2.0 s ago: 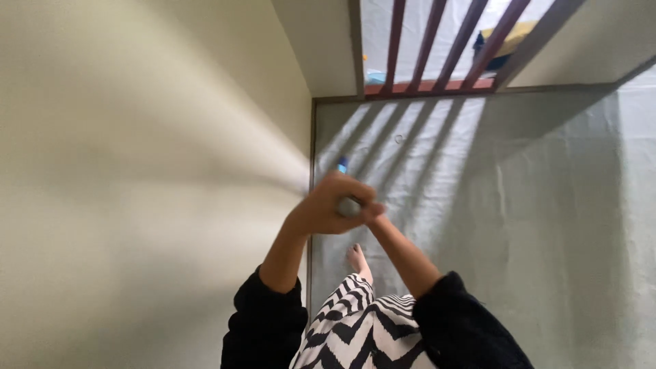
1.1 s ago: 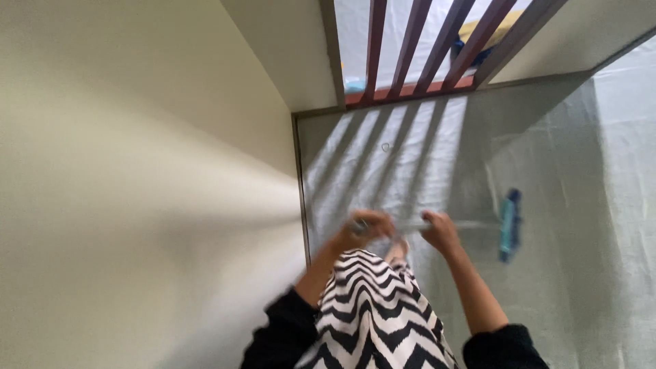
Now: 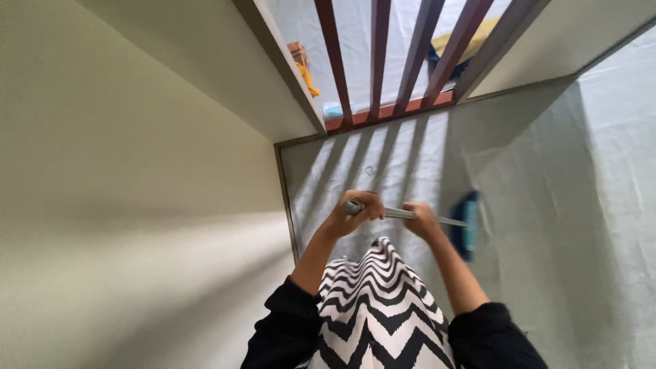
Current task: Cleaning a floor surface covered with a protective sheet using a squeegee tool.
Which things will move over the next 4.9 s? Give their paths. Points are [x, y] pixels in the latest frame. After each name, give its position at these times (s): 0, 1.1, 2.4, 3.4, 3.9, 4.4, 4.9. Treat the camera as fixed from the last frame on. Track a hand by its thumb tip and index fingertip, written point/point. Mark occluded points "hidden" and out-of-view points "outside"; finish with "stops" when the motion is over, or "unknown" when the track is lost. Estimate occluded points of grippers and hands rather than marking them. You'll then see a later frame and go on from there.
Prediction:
blue squeegee with long metal handle: [408, 214] [306, 135] [503, 129] [558, 37] [605, 66] [633, 6] outside
left hand: [381, 208]/[378, 216] [301, 124]/[300, 120] [525, 111]/[510, 113] [627, 16]/[619, 12] [606, 24]/[601, 23] outside outside
right hand: [406, 214]/[404, 212] [320, 122]/[315, 124] [472, 142]/[474, 139] [537, 56]/[538, 56] [579, 86]/[583, 92] [579, 30]/[581, 43] outside

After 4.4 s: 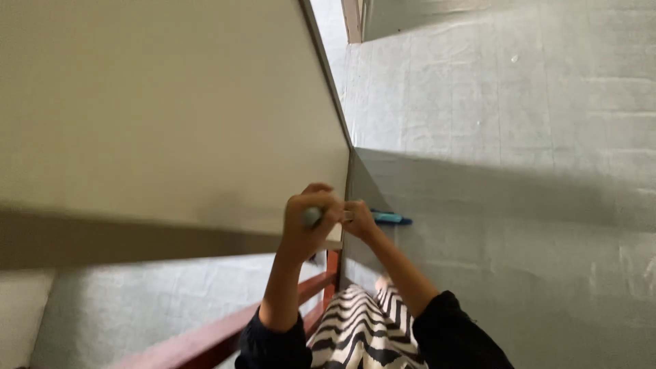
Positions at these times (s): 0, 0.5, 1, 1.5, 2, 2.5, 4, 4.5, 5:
blue squeegee with long metal handle: [347, 216] [373, 144] [444, 181] [479, 163] [493, 121] [561, 217] outside outside outside
left hand: [342, 212]/[339, 220] [361, 165]/[359, 175] [451, 118]/[444, 129] [507, 130]/[496, 135] [488, 161]/[499, 161] [613, 171]/[583, 166] outside outside outside
right hand: [336, 213]/[347, 211] [368, 144]/[372, 146] [431, 188]/[437, 195] [467, 165]/[465, 173] [475, 119]/[475, 122] [532, 211]/[522, 220] [615, 239]/[593, 245] [627, 328]/[628, 329] outside

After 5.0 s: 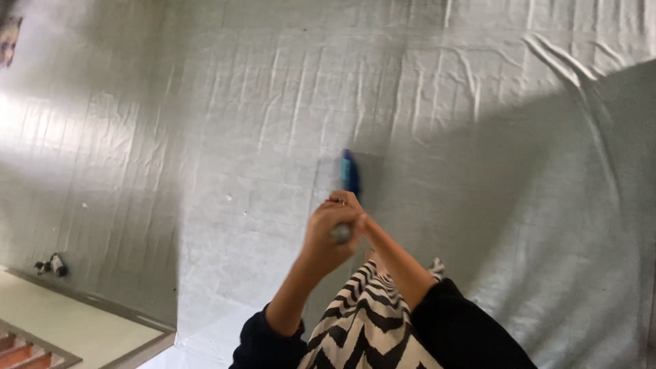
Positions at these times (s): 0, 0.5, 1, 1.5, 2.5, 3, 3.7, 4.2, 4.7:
blue squeegee with long metal handle: [343, 203] [334, 172] [431, 136] [379, 110] [421, 53] [319, 7] outside outside outside
left hand: [360, 220]/[356, 227] [363, 194]/[356, 202] [401, 118]/[401, 127] [399, 82]/[397, 90] [396, 22]/[389, 32] outside outside outside outside
right hand: [329, 209]/[330, 207] [320, 187]/[318, 183] [429, 147]/[428, 148] [358, 124]/[359, 120] [421, 78]/[420, 77] [307, 42]/[312, 39] outside outside outside

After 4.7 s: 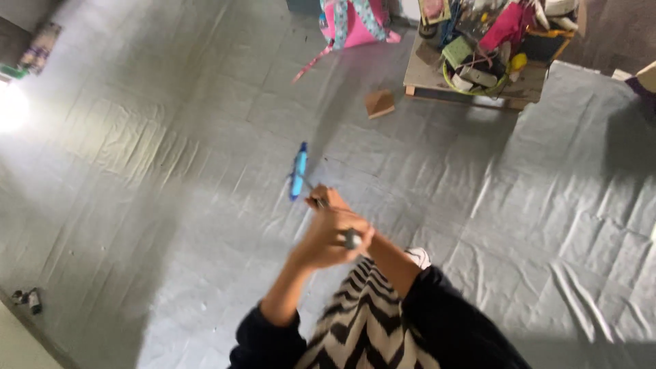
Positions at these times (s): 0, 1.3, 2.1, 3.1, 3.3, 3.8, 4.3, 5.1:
blue squeegee with long metal handle: [322, 202] [275, 169] [330, 100] [322, 68] [312, 67] [261, 50] [281, 73] [211, 65]
left hand: [368, 233]/[359, 242] [317, 167]/[311, 172] [290, 64]/[287, 81] [294, 58]/[292, 66] [285, 48]/[281, 58] [243, 19]/[244, 22] [241, 46]/[240, 56] [203, 56]/[195, 63]
right hand: [309, 207]/[314, 202] [269, 177]/[273, 171] [336, 124]/[336, 124] [338, 90]/[336, 89] [324, 96]/[324, 93] [263, 82]/[274, 82] [295, 105]/[296, 103] [217, 80]/[232, 83]

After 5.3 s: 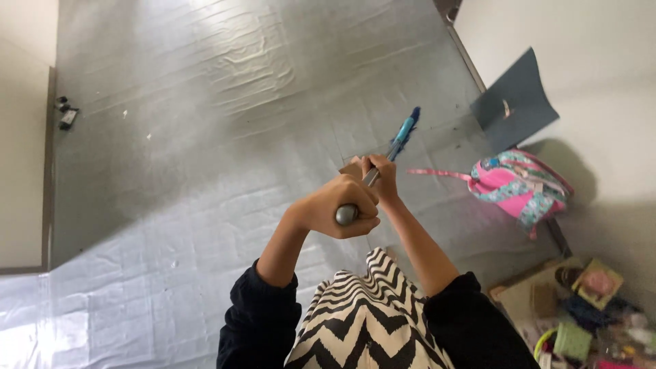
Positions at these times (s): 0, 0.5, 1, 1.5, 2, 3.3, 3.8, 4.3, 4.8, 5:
blue squeegee with long metal handle: [372, 176] [344, 150] [360, 139] [317, 127] [273, 87] [339, 90] [363, 106] [325, 101] [318, 82] [351, 136]
left hand: [373, 223]/[351, 223] [358, 162]/[351, 162] [348, 149]/[331, 151] [310, 136]/[302, 139] [260, 94]/[252, 95] [307, 58]/[297, 60] [340, 76]/[324, 74] [312, 97]/[306, 99] [289, 49]/[285, 50] [323, 83]/[325, 88]
right hand: [364, 154]/[375, 169] [332, 146]/[340, 154] [349, 135]/[358, 143] [311, 130]/[321, 135] [274, 95]/[281, 101] [342, 104]/[349, 113] [368, 119]/[369, 126] [323, 116]/[328, 117] [321, 94]/[325, 103] [355, 152]/[356, 157]

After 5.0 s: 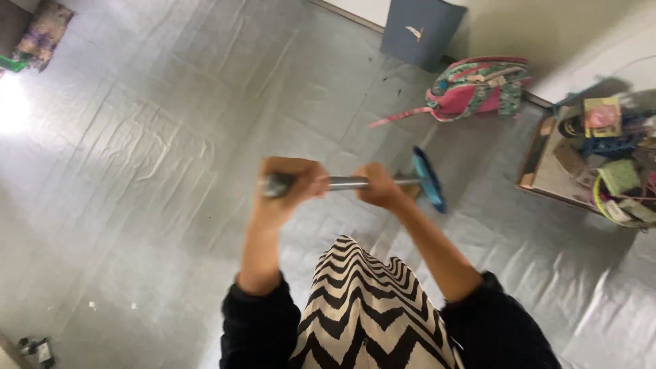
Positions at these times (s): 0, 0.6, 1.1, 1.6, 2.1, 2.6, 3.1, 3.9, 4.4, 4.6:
blue squeegee with long metal handle: [357, 183] [387, 261] [321, 264] [322, 206] [281, 213] [248, 186] [380, 133] [341, 77] [310, 24] [315, 17]
brown cardboard piece: [409, 187] [409, 187] [409, 187] [430, 181] [501, 160] stops
left hand: [317, 178]/[320, 180] [379, 269]/[374, 287] [349, 321]/[341, 335] [281, 235]/[264, 247] [271, 239]/[271, 243] [279, 210]/[271, 217] [342, 113]/[339, 121] [363, 59]/[360, 61] outside/[318, 1] outside
right hand: [355, 182]/[360, 184] [380, 256]/[373, 256] [305, 252]/[314, 246] [325, 197]/[330, 198] [281, 214]/[294, 214] [252, 186]/[259, 191] [380, 146]/[380, 143] [319, 102]/[332, 102] [296, 47]/[310, 59] [312, 45]/[324, 51]

